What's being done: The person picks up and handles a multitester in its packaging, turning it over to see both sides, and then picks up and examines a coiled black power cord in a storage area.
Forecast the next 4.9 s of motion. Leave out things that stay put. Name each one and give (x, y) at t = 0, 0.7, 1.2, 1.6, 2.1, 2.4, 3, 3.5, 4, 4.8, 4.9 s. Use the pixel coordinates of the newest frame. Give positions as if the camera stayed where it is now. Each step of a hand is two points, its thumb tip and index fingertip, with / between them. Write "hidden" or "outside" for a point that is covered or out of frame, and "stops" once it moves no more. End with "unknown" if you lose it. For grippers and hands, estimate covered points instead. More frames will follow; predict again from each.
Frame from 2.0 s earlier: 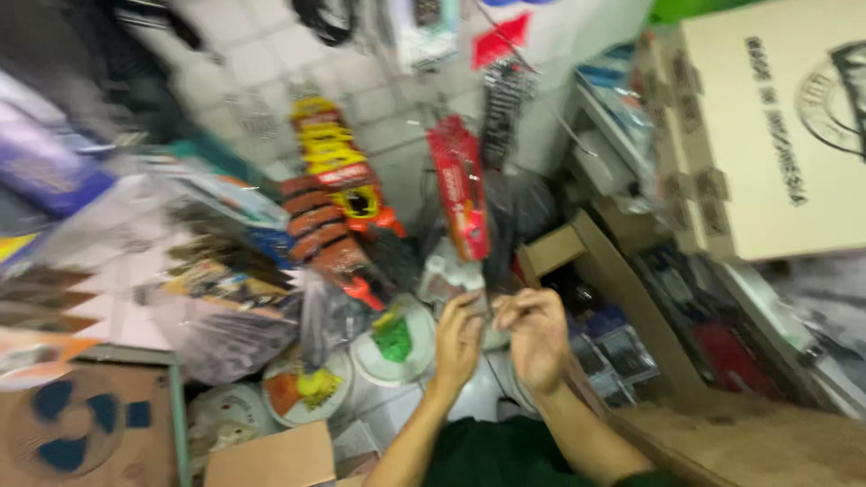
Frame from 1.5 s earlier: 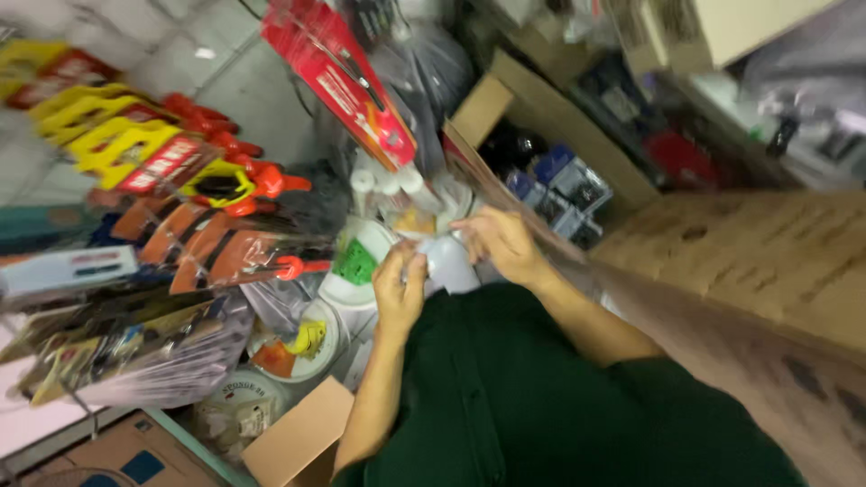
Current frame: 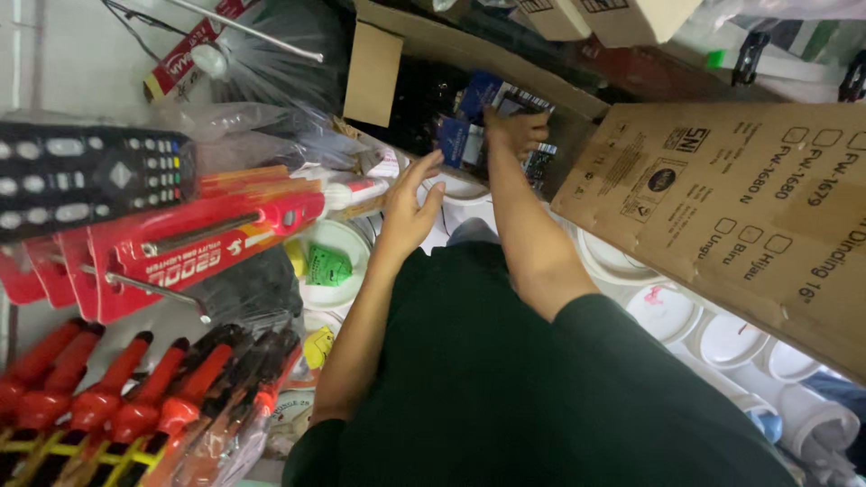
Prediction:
blue carded multitester pack: (503, 103) (494, 125) (417, 147) (406, 195) (417, 176) (444, 173) (448, 193) (411, 177) (408, 181) (420, 171) (417, 181)
left hand: (441, 188)/(437, 154) (439, 172)/(418, 122) (378, 173)/(386, 160) (364, 196)/(383, 198) (367, 202)/(424, 173) (463, 229)/(409, 157) (397, 170)/(405, 143) (383, 174)/(381, 148) (354, 171)/(364, 149) (347, 200)/(380, 135) (362, 203)/(419, 143)
right hand: (487, 109)/(549, 116) (504, 123)/(538, 112) (491, 153)/(464, 134) (455, 223)/(441, 163) (469, 181)/(441, 143) (472, 168)/(430, 158) (466, 194)/(423, 260) (480, 201)/(477, 178) (468, 215)/(468, 184) (477, 216)/(472, 186) (466, 224)/(468, 188)

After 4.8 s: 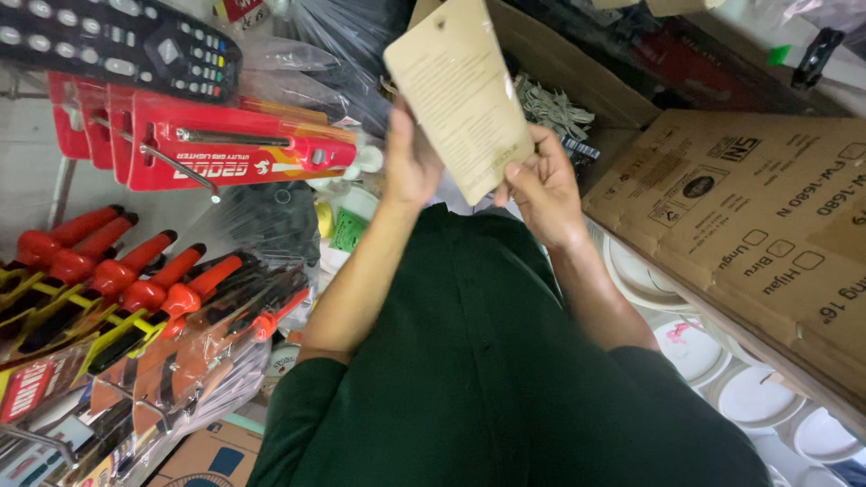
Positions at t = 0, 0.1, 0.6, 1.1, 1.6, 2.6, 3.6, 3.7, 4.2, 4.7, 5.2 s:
blue carded multitester pack: (460, 100) (456, 111) (458, 137) (451, 126) (483, 117) (488, 124) (447, 119) (445, 117) (436, 136) (434, 157) (416, 173)
left hand: (386, 116)/(428, 64) (400, 122)/(464, 78) (425, 126)/(468, 104) (416, 118)/(449, 94) (426, 125)/(427, 90) (442, 143)/(464, 138) (399, 124)/(430, 107) (400, 127)/(430, 111) (400, 159)/(422, 140) (447, 214)/(424, 181) (437, 240)/(391, 203)
right hand: (508, 164)/(508, 135) (496, 171)/(503, 137) (455, 166)/(492, 78) (460, 198)/(472, 116) (536, 159)/(507, 108) (478, 225)/(489, 142) (509, 157)/(516, 100) (506, 159)/(515, 100) (459, 205)/(477, 115) (457, 218)/(470, 131) (453, 217)/(448, 125)

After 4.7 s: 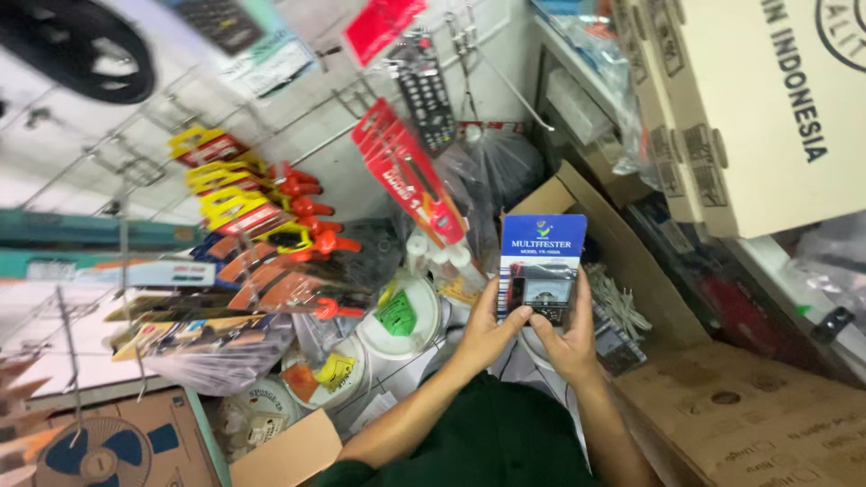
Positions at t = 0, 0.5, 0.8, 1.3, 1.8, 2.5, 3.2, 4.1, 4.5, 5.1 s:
blue carded multitester pack: (541, 268) (524, 279) (514, 281) (486, 306) (414, 365) (312, 390) (231, 366) (223, 356) (227, 361) (209, 366)
left hand: (528, 310)/(523, 280) (521, 313)/(504, 272) (516, 313)/(494, 274) (503, 331)/(472, 299) (442, 384)/(383, 356) (366, 397)/(309, 394) (307, 381)/(243, 374) (303, 369)/(243, 356) (303, 378)/(245, 358) (292, 374)/(237, 358)
right hand: (533, 316)/(574, 266) (530, 315)/(562, 253) (525, 311)/(548, 246) (517, 331)/(520, 256) (464, 366)/(460, 297) (391, 379)/(374, 310) (341, 364)/(333, 277) (332, 356)/(324, 271) (336, 364)/(321, 286) (323, 360)/(307, 290)

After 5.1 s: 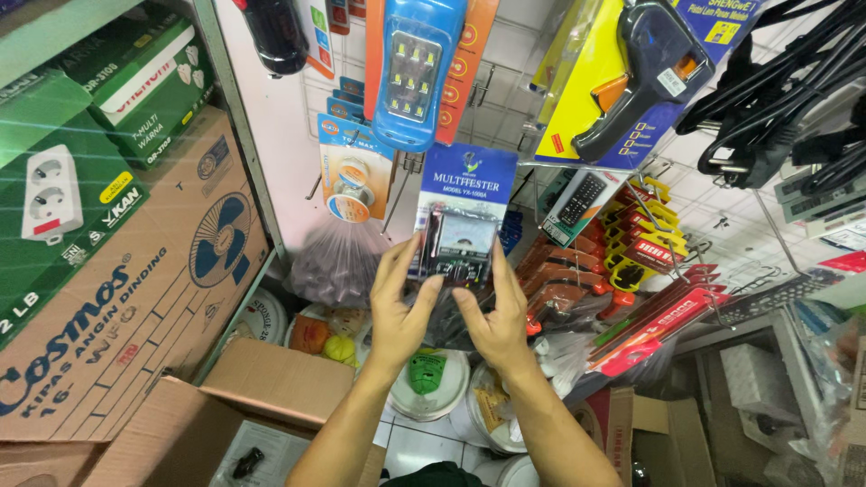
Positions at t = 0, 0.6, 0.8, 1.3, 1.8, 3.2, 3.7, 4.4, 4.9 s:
blue carded multitester pack: (463, 216) (460, 164) (460, 164) (460, 164) (460, 164) hidden hidden hidden hidden
blue carded multitester pack: hidden hidden hidden hidden hidden (614, 459) (570, 465) (571, 469) (660, 448)
left hand: (438, 276)/(419, 233) (453, 256)/(410, 213) (475, 349)/(446, 291) (495, 420)/(503, 344) (498, 397)/(496, 387) (567, 418)/(589, 407) (571, 417)/(592, 410) (584, 439)/(606, 437) (607, 453)/(619, 430)
right hand: (457, 287)/(498, 235) (467, 275)/(502, 232) (509, 320)/(496, 284) (500, 387)/(501, 343) (573, 408)/(560, 415) (562, 457)/(579, 441) (569, 479)/(578, 473) (555, 479)/(568, 486) (637, 483)/(650, 480)

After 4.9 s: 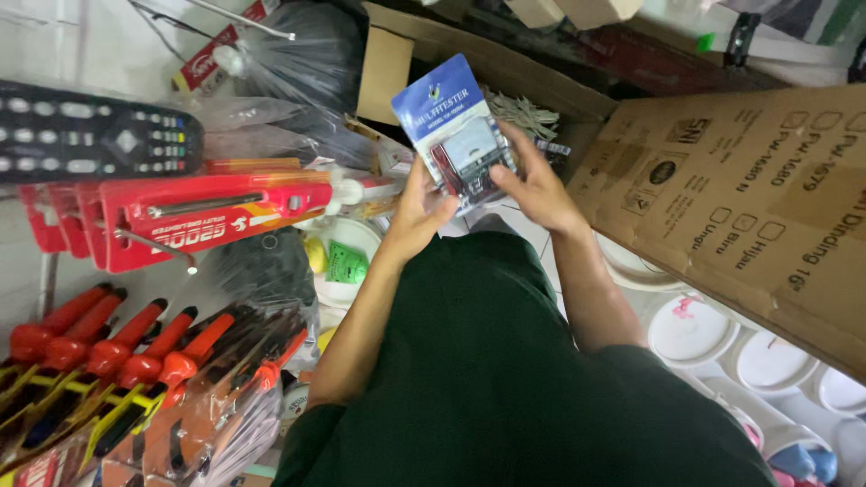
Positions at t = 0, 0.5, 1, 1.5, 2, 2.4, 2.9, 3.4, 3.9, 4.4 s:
blue carded multitester pack: (455, 133) (410, 175) (389, 173) (390, 185) (398, 190) (388, 189) (392, 198) (414, 204) (448, 181) (447, 191)
left hand: (453, 200)/(433, 145) (401, 199)/(427, 171) (357, 187)/(401, 163) (321, 183)/(418, 153) (333, 189)/(424, 156) (316, 194)/(412, 154) (323, 201)/(415, 170) (387, 187)/(429, 176) (433, 228)/(443, 187) (414, 226)/(433, 194)
right hand: (491, 172)/(494, 127) (439, 209)/(441, 147) (425, 262)/(410, 232) (455, 189)/(455, 144) (437, 225)/(436, 150) (468, 198)/(471, 154) (485, 207)/(491, 151) (429, 279)/(435, 180) (429, 239)/(465, 148) (449, 235)/(460, 167)

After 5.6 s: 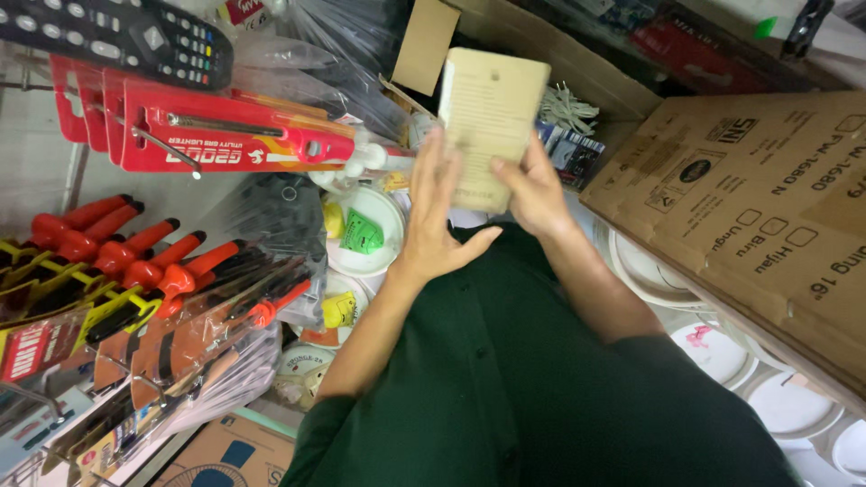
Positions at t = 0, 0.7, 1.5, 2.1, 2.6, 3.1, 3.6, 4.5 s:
blue carded multitester pack: (490, 130) (519, 107) (505, 117) (499, 114) (510, 114) (489, 119) (451, 154) (441, 161)
left hand: (495, 221)/(451, 149) (464, 176)/(465, 173) (458, 182)/(460, 176) (463, 188)/(468, 180) (456, 181)/(462, 176) (513, 208)/(429, 128) (467, 210)/(431, 147) (479, 231)/(406, 208)
right hand: (492, 162)/(502, 114) (514, 150)/(538, 107) (511, 149)/(521, 116) (515, 128)/(513, 101) (511, 145)/(528, 112) (504, 147)/(509, 104) (483, 157)/(461, 119) (469, 173)/(463, 105)

